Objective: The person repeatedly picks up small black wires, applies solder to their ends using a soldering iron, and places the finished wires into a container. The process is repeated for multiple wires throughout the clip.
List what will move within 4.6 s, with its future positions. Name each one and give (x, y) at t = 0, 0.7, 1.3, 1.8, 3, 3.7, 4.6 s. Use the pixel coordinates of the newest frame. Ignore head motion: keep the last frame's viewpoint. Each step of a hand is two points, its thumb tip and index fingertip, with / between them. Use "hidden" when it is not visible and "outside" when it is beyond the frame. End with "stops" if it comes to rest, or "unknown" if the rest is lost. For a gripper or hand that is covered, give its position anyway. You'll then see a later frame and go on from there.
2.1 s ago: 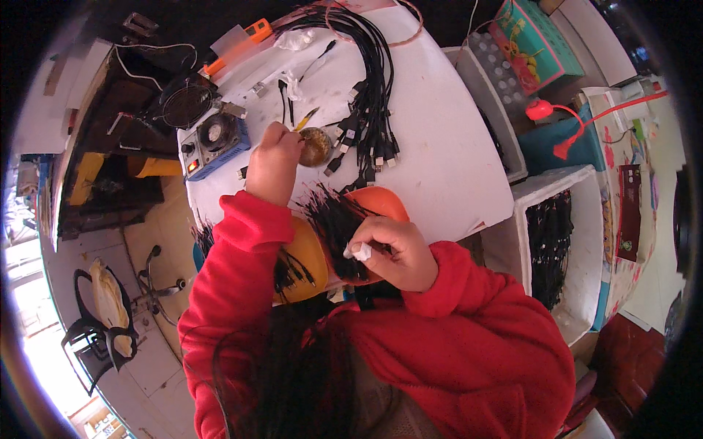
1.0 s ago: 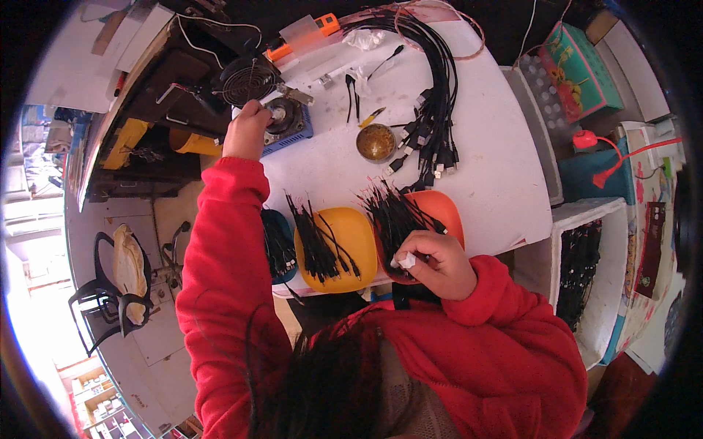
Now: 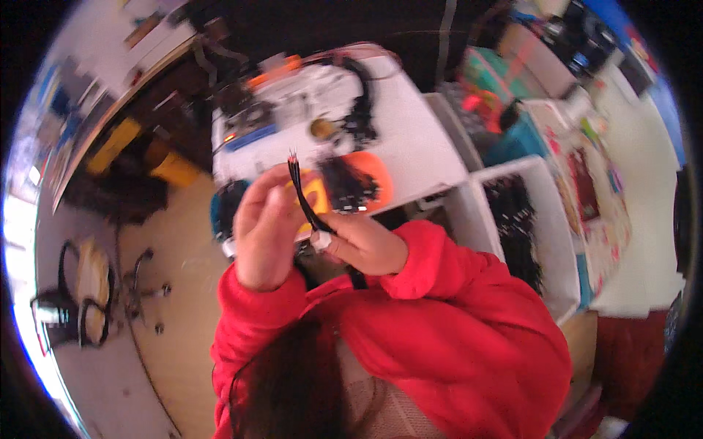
bundle of short black wires: (303, 201) (517, 217) hidden hidden hidden hidden hidden
bundle of short black wires: hidden hidden hidden (222, 211) (305, 265) (309, 271) (310, 283)
left hand: (273, 189)/(284, 173) (266, 245)/(268, 237) (234, 203)/(226, 205) (226, 207)/(224, 211) (288, 252)/(294, 246) (300, 258)/(302, 253) (298, 273)/(305, 276)
right hand: (323, 238)/(321, 230) (513, 219)/(520, 224) (292, 191)/(303, 190) (294, 185)/(304, 185) (309, 261)/(315, 257) (313, 265)/(314, 260) (316, 261)/(311, 255)

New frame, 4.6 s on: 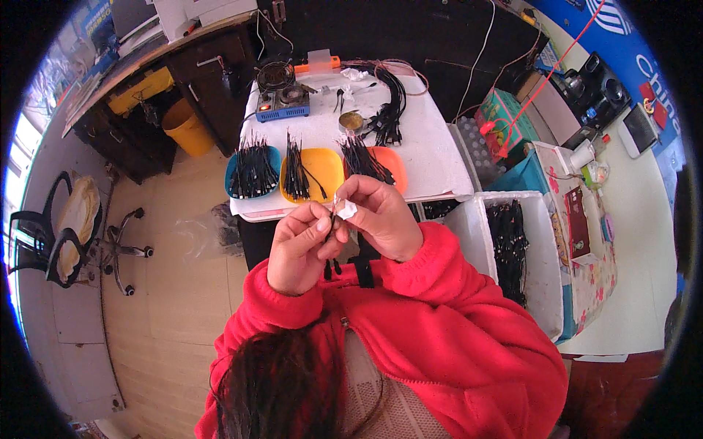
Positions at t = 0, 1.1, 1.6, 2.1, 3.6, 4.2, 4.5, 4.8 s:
bundle of short black wires: (331, 230) (323, 196) (341, 197) (343, 207) (348, 196) (326, 182) (310, 181) (283, 185)
left hand: (322, 218)/(328, 222) (321, 198)/(328, 196) (332, 182)/(338, 172) (341, 199)/(347, 189) (347, 193)/(356, 200) (320, 176)/(332, 178) (299, 152)/(313, 154) (272, 170)/(283, 167)
right hand: (343, 208)/(338, 203) (379, 159)/(384, 156) (349, 190)/(352, 188) (358, 200)/(360, 194) (400, 111)/(409, 119) (420, 81)/(419, 83) (335, 235)/(337, 228) (330, 252)/(329, 245)

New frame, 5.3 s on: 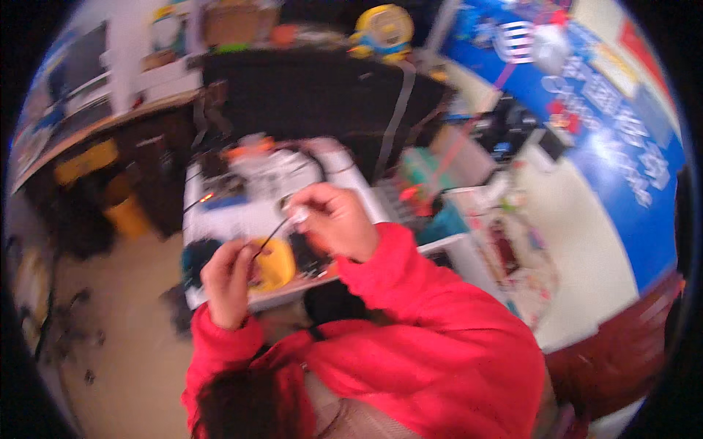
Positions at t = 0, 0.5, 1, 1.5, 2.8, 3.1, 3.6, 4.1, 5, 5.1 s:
bundle of short black wires: (261, 248) (286, 265) (305, 294) (301, 294) (301, 300) (294, 297) (299, 315) stops
left hand: (250, 251)/(259, 247) (282, 269)/(292, 269) (300, 294)/(309, 292) (294, 294)/(304, 293) (299, 304)/(308, 305) (292, 302)/(301, 303) (298, 317)/(304, 322) stops
right hand: (293, 217)/(291, 214) (298, 267)/(297, 262) (314, 289)/(310, 284) (311, 283)/(308, 283) (299, 284)/(289, 283) (297, 277)/(291, 279) (321, 266)/(317, 272) (318, 313)/(312, 307) stops

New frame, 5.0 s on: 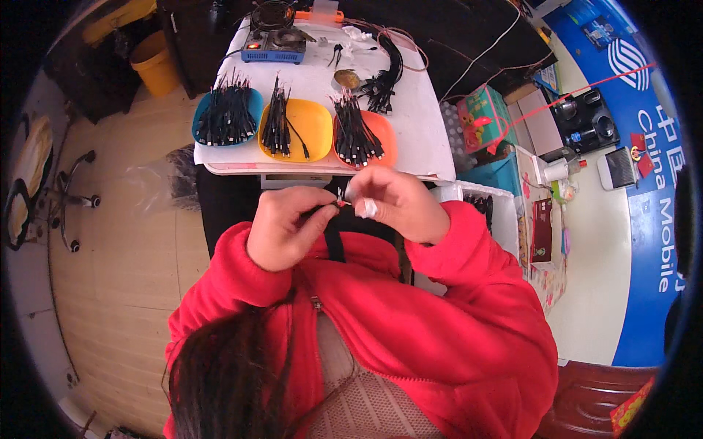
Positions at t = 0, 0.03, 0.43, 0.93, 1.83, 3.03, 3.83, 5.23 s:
bundle of short black wires: (333, 204) (332, 202) (328, 192) (333, 213) (335, 216) (311, 172) (315, 225) (302, 198)
left hand: (330, 210)/(332, 208) (330, 209)/(332, 210) (322, 208)/(326, 200) (330, 217)/(337, 219) (326, 218)/(329, 210) (301, 177)/(311, 165) (309, 232)/(320, 224) (300, 199)/(306, 199)
right hand: (356, 210)/(355, 191) (356, 209)/(355, 189) (344, 200)/(346, 186) (355, 214)/(353, 206) (349, 206)/(344, 214) (315, 174)/(322, 155) (333, 229)/(334, 220) (308, 197)/(315, 191)

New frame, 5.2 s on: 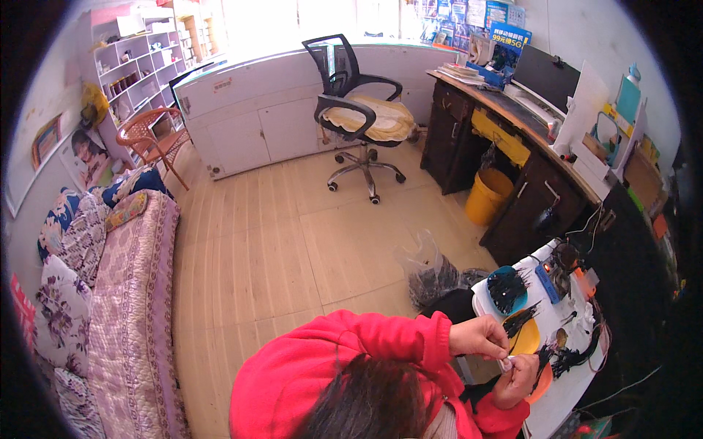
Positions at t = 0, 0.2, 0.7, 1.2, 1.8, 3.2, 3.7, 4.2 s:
bundle of short black wires: (504, 358) (507, 358) (544, 323) (557, 334) (563, 333) (556, 274) (552, 272) (567, 272)
left hand: (504, 357)/(502, 361) (504, 359)/(500, 363) (546, 332)/(549, 328) (555, 334)/(557, 333) (564, 332)/(564, 331) (558, 278)/(560, 275) (550, 270)/(550, 270) (570, 278)/(571, 275)
right hand: (508, 359)/(512, 361) (508, 362)/(513, 363) (519, 385)/(521, 382) (497, 388)/(497, 387) (496, 389)/(497, 387) (499, 389)/(499, 387) (500, 388)/(501, 386) (512, 392)/(512, 390)

